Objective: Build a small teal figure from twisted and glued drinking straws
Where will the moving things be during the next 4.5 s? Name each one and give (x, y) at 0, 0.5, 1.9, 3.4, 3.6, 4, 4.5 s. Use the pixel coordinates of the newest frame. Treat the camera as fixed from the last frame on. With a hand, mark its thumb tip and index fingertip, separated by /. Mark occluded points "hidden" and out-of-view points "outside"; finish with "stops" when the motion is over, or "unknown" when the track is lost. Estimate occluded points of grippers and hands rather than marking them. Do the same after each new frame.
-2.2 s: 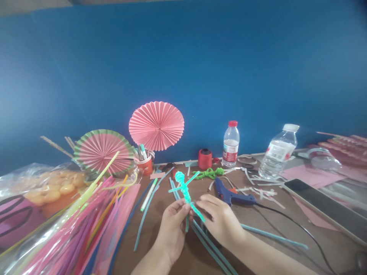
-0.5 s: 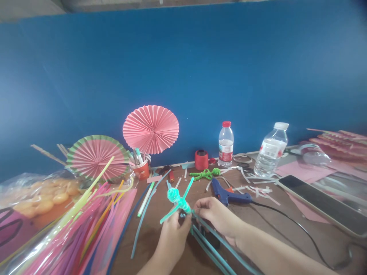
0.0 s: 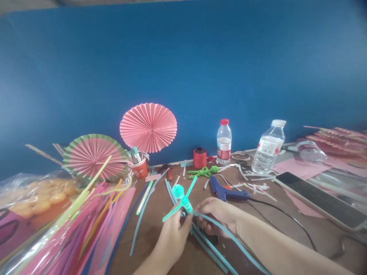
teal pipe-cleaner figure: (186, 203) (173, 198) (181, 200) (164, 198) (171, 199) (182, 206) (175, 201)
light blue pipe cleaner: (231, 235) (217, 254) hidden (183, 217) (184, 218) (247, 250) (243, 243)
left hand: (191, 211)/(193, 216) (184, 204)/(185, 204) (192, 210)/(191, 213) (176, 201)/(176, 204) (179, 203)/(180, 201) (189, 212)/(192, 212) (188, 210)/(187, 208)
right hand: (197, 214)/(196, 216) (197, 213)/(190, 207) (196, 207)/(201, 215) (193, 224)/(194, 230) (192, 221)/(196, 229) (198, 197)/(200, 211) (198, 199)/(198, 209)

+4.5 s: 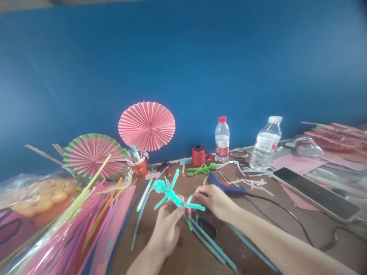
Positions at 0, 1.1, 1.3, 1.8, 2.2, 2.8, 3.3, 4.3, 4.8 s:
teal pipe-cleaner figure: (173, 197) (174, 200) (170, 196) (172, 200) (170, 200) (159, 193) (169, 201) (160, 194) (167, 202)
light blue pipe cleaner: (240, 235) (240, 232) (190, 197) (183, 211) (243, 248) (185, 200) (242, 262) (185, 203) (235, 252)
left hand: (186, 205)/(185, 203) (185, 204)/(185, 203) (182, 202)/(180, 200) (178, 202)/(181, 200) (181, 206)/(184, 206) (172, 196)/(170, 194) (177, 202)/(180, 200) (174, 197)/(172, 195) (176, 207)/(177, 206)
right hand: (196, 195)/(197, 204) (199, 186)/(197, 195) (197, 194)/(200, 203) (193, 223)/(193, 225) (197, 194)/(200, 206) (202, 214)/(198, 214) (193, 206)/(197, 217) (201, 219)/(196, 219) (195, 202)/(198, 213)

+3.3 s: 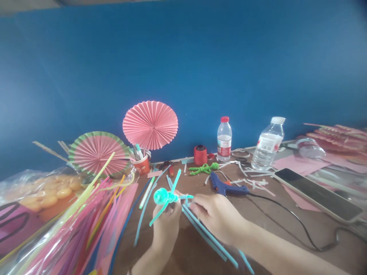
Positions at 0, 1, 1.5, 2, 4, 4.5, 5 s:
teal pipe-cleaner figure: (171, 198) (163, 191) (170, 199) (165, 192) (164, 202) (167, 199) (162, 194)
light blue pipe cleaner: (244, 258) (187, 201) (237, 248) (189, 196) (188, 199) (195, 198) (188, 197)
left hand: (179, 199)/(182, 198) (176, 194)/(175, 193) (178, 204)/(180, 203) (181, 197)/(175, 194) (173, 198)/(172, 195) (181, 200)/(180, 199) (178, 195)/(174, 194)
right hand: (195, 203)/(199, 214) (203, 217)/(198, 217) (198, 199)/(200, 211) (197, 194)/(200, 204) (197, 209)/(198, 216) (202, 193)/(200, 204) (199, 206)/(199, 211)

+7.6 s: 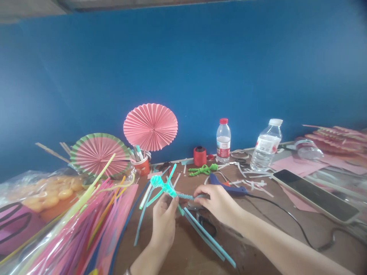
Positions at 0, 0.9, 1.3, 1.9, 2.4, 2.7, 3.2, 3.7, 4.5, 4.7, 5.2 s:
teal pipe-cleaner figure: (170, 189) (177, 186) (191, 183) (180, 191) (153, 200) (147, 208) (178, 216) (186, 232) (180, 237) (184, 236) (137, 227)
light blue pipe cleaner: (188, 197) (189, 205) (189, 198) (185, 209) (190, 206) (175, 172) (205, 181) (196, 177) (187, 207) (187, 207) (187, 210)
left hand: (180, 195)/(180, 195) (178, 196)/(183, 195) (185, 206)/(186, 204) (180, 203)/(178, 202) (168, 202)/(164, 200) (161, 202)/(157, 206) (184, 211)/(191, 233) (194, 214)/(196, 222) (189, 214)/(187, 227) (184, 214)/(185, 223) (181, 218)/(184, 221)
right hand: (198, 199)/(196, 201) (191, 208)/(193, 214) (190, 206)/(191, 213) (191, 216)/(192, 217) (199, 204)/(190, 195) (216, 176)/(208, 176) (196, 197)/(197, 201) (200, 195)/(198, 202) (194, 213)/(190, 211) (200, 214)/(193, 219) (199, 219)/(195, 226)

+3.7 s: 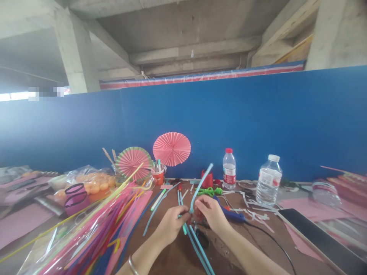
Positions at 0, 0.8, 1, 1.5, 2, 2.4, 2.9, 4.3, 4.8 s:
teal pipe-cleaner figure: (183, 225) (179, 226) (182, 228) (153, 211) (158, 209) (167, 208) (158, 209) (158, 210) (167, 206)
light blue pipe cleaner: (198, 188) (187, 207) (188, 209) (187, 211) (189, 217) (192, 218) (187, 209) (186, 209) (187, 215)
left hand: (192, 213)/(193, 221) (187, 209)/(185, 220) (185, 210)/(184, 219) (182, 213)/(184, 219) (184, 218)/(188, 222) (190, 221)/(190, 227) (183, 211)/(182, 214) (182, 211)/(187, 211) (183, 218)/(188, 213)
right hand: (198, 201)/(197, 208) (192, 215)/(189, 213) (197, 219)/(191, 220) (195, 221)/(191, 225) (193, 211)/(194, 218) (194, 209)/(194, 215) (194, 222)/(188, 222) (191, 216)/(189, 217) (194, 215)/(195, 222)

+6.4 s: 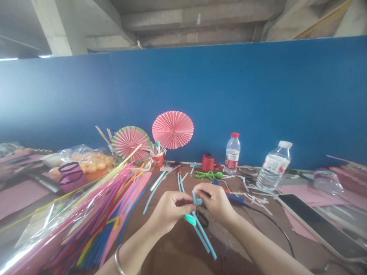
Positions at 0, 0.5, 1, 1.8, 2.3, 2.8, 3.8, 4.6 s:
teal pipe-cleaner figure: (190, 218) (186, 216) (157, 190) (170, 189) (154, 194) (177, 199) (175, 181) (179, 184)
light blue pipe cleaner: (197, 200) (195, 197) (188, 193) (196, 202) (185, 188) (186, 194) (186, 193) (188, 200)
left hand: (196, 208)/(198, 206) (193, 203)/(193, 206) (183, 196)/(183, 197) (190, 205)/(184, 201) (181, 193)/(181, 196) (175, 188)/(179, 190) (183, 190)/(184, 188) (183, 193)/(186, 190)
right hand: (197, 191)/(195, 197) (196, 191)/(194, 198) (194, 206)/(190, 205) (195, 192)/(195, 198) (193, 204)/(191, 207) (194, 197)/(188, 199) (194, 203)/(187, 202) (192, 193)/(192, 196)

